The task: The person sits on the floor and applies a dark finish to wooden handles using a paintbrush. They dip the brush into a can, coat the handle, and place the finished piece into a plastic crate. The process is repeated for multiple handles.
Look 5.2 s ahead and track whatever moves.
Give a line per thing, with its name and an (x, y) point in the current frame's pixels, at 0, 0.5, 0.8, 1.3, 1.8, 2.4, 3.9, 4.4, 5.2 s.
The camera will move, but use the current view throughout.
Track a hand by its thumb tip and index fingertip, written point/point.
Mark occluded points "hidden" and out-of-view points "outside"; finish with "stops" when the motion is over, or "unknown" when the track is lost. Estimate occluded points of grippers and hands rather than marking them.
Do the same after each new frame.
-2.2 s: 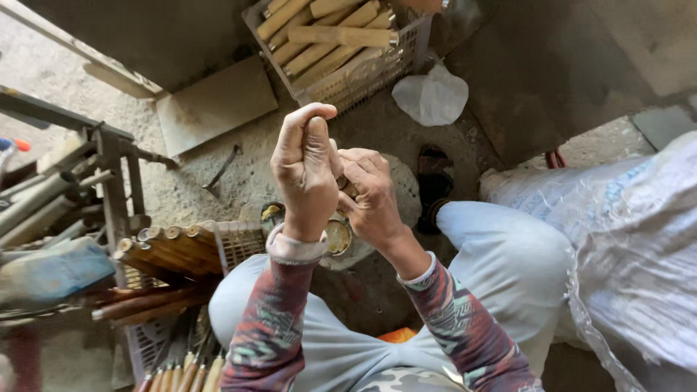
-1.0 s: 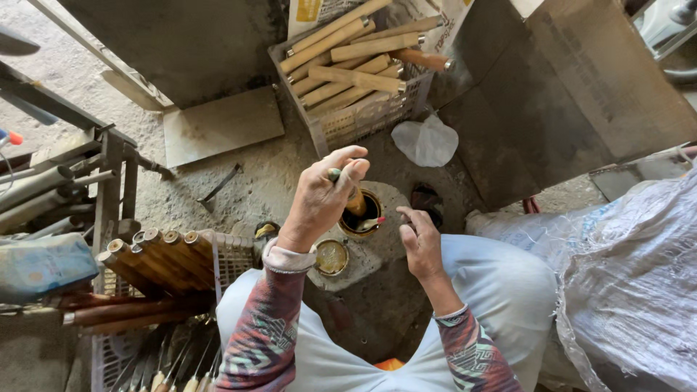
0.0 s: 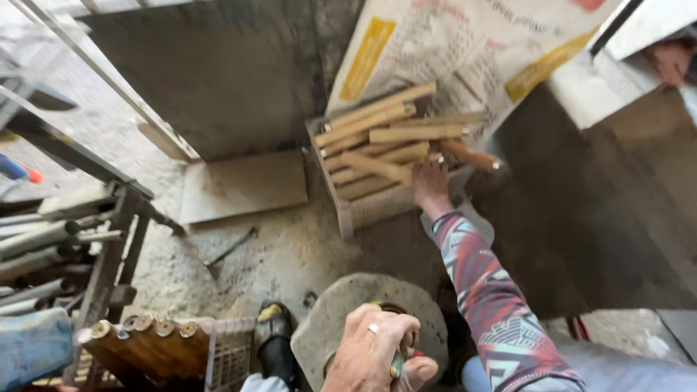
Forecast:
wood-handled blade tool with amber finish: (396, 365) (406, 358) (422, 370) (442, 386) hidden hidden outside outside outside
pale wooden handle with metal ferrule: (387, 170) (445, 173) (530, 362) outside outside outside (430, 342) (429, 370) (429, 370)
paintbrush with red-tipped cream handle: (411, 352) (411, 352) (411, 352) (411, 352) (411, 352) (411, 352) (411, 352) (411, 352) (414, 367)
left hand: (440, 356)/(417, 331) (440, 359)/(436, 332) (448, 373)/(444, 349) outside/(459, 391) outside outside (436, 389)/(427, 373) outside/(431, 378) (429, 379)/(422, 359)
right hand: (419, 179)/(420, 169) (467, 241)/(470, 223) outside/(581, 390) outside outside outside (421, 381)/(448, 356) (436, 388)/(452, 356) (417, 368)/(415, 355)

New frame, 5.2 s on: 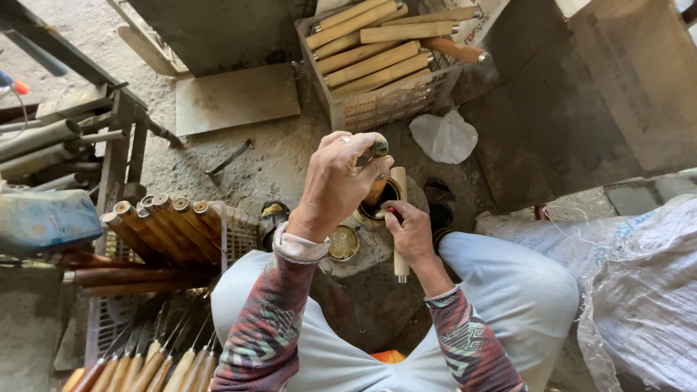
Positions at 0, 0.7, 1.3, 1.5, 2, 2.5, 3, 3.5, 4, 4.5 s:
wood-handled blade tool with amber finish: (378, 172) (377, 170) (378, 171) (378, 172) (377, 168) (378, 163) (390, 158) (395, 160) (410, 156) (416, 153)
paintbrush with red-tipped cream handle: (384, 212) (389, 206) (400, 202) (396, 204) (403, 196) (412, 204) (413, 204) (410, 211) (428, 222) (428, 214)
left hand: (389, 161)/(382, 143) (384, 167)/(381, 147) (387, 170)/(386, 145) (386, 171)/(384, 147) (385, 169)/(381, 148) (394, 162)/(388, 141) (405, 159)/(397, 134) (416, 144)/(403, 118) (435, 129)/(417, 92) (442, 129)/(429, 94)
right hand: (387, 213)/(385, 205) (398, 205)/(396, 199) (415, 191)/(416, 195) (409, 196)/(402, 196) (416, 190)/(413, 190) (433, 192)/(432, 198) (432, 194)/(430, 199) (419, 199)/(415, 199) (440, 213)/(433, 208) (440, 210)/(432, 204)

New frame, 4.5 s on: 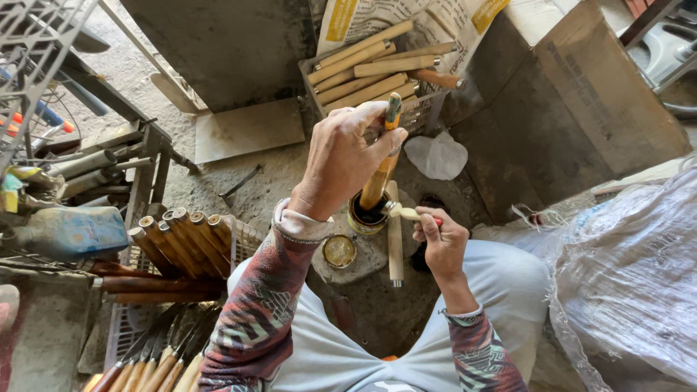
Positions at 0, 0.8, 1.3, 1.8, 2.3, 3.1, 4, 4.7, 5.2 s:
wood-handled blade tool with amber finish: (384, 156) (375, 171) (374, 162) (381, 154) (380, 156) (373, 161) (369, 158) (376, 149) (380, 153)
paintbrush with red-tipped cream handle: (408, 213) (451, 180) (433, 209) (399, 226) (406, 225) (426, 199) (403, 227) (420, 221) (411, 217)
left hand: (403, 136)/(391, 109) (389, 149)/(380, 127) (388, 137)/(379, 115) (400, 120)/(389, 98) (399, 122)/(386, 104) (392, 132)/(375, 117) (388, 120)/(372, 108) (387, 116)/(381, 101) (390, 125)/(383, 117)
right hand: (424, 214)/(418, 209) (505, 187)/(481, 177) (480, 219)/(460, 212) (411, 225)/(406, 222) (422, 226)/(417, 222) (463, 203)/(448, 198) (424, 231)/(416, 227) (444, 223)/(435, 219) (431, 213)/(422, 211)

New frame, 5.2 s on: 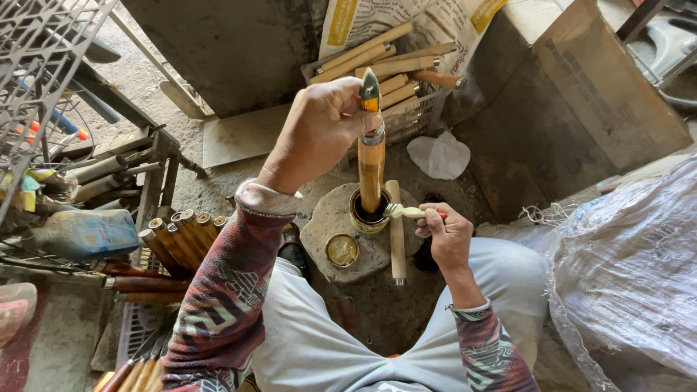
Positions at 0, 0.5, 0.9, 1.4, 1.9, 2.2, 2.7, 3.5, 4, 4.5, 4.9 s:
wood-handled blade tool with amber finish: (371, 145) (369, 153) (367, 154) (365, 151) (370, 159) (369, 163) (366, 162) (364, 159) (366, 166) (366, 168) (366, 161)
paintbrush with red-tipped cream handle: (411, 212) (431, 185) (466, 166) (415, 219) (414, 206) (441, 185) (468, 185) (406, 211) (433, 183) (467, 179) (415, 218)
left hand: (380, 118)/(373, 111) (378, 127)/(375, 122) (373, 132)/(369, 120) (370, 130)/(363, 125) (377, 139)/(371, 126) (380, 144)/(374, 130) (375, 144)/(369, 134) (369, 136)/(367, 131) (371, 147)/(371, 138) (367, 153)/(368, 138) (365, 147)/(367, 133)
right hand: (430, 207)/(421, 206) (474, 183)/(457, 179) (539, 178)/(508, 175) (436, 218)/(428, 216) (438, 204)/(428, 202) (490, 182)/(471, 179) (525, 194)/(504, 189) (425, 205)/(415, 205) (476, 179)/(458, 176) (535, 193)/(510, 185) (438, 215)/(429, 213)

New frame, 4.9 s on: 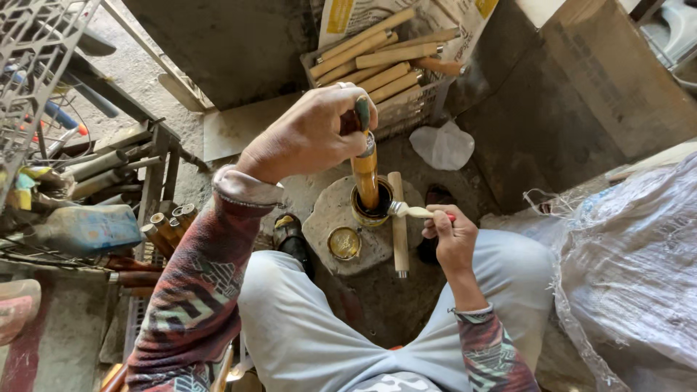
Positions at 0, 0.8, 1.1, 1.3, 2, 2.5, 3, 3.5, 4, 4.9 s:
wood-handled blade tool with amber finish: (365, 155) (364, 167) (363, 171) (363, 171) (367, 151) (373, 148) (377, 154) (373, 160) (374, 158) (368, 152)
paintbrush with red-tipped cream handle: (416, 212) (421, 188) (436, 185) (448, 177) (421, 224) (417, 222) (412, 223) (433, 199) (457, 204) (418, 222)
left hand: (364, 140)/(365, 126) (363, 153)/(370, 141) (362, 160)/(366, 148) (360, 161)/(366, 148) (373, 129)/(373, 110) (383, 124)/(361, 114) (400, 130)/(375, 114) (401, 134)/(377, 118) (398, 132)/(372, 120) (393, 116)/(363, 111)
right hand: (439, 209)/(429, 207) (457, 185)/(442, 183) (485, 184)/(464, 179) (515, 183)/(489, 177) (446, 224)/(437, 220) (442, 225)/(432, 220) (437, 223)/(428, 219) (478, 206)/(462, 198) (514, 219)/(495, 211) (442, 223)/(433, 218)

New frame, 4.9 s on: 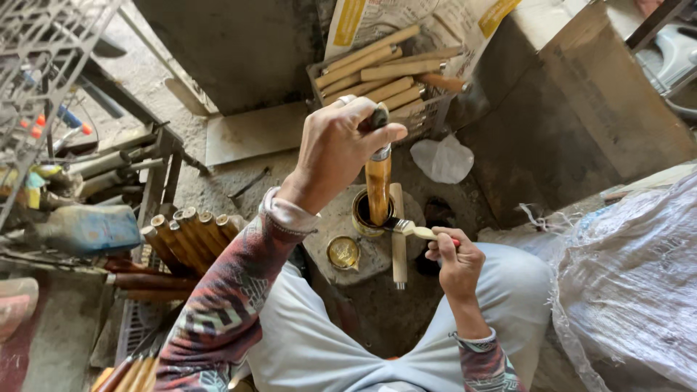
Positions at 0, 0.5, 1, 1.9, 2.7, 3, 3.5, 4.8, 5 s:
wood-handled blade tool with amber finish: (378, 162) (378, 160) (374, 162) (371, 160) (368, 168) (352, 169) (296, 153) (289, 190) (294, 194)
paintbrush with red-tipped cream handle: (419, 232) (420, 230) (420, 213) (432, 230) (422, 217) (467, 197) (393, 209) (367, 213) (366, 214)
left hand: (405, 128)/(375, 121) (406, 125)/(376, 116) (404, 130)/(375, 122) (395, 116)/(363, 120) (392, 117)/(367, 117) (371, 122)/(344, 127) (308, 104)/(281, 110) (302, 151)/(281, 158) (308, 152)/(288, 157)
right hand: (444, 234)/(435, 229) (442, 232)/(433, 228) (452, 218)/(439, 212) (475, 238)/(458, 230) (469, 227)/(453, 219) (516, 228)/(497, 215) (408, 206)/(401, 208) (379, 193)/(375, 180) (391, 192)/(389, 178)

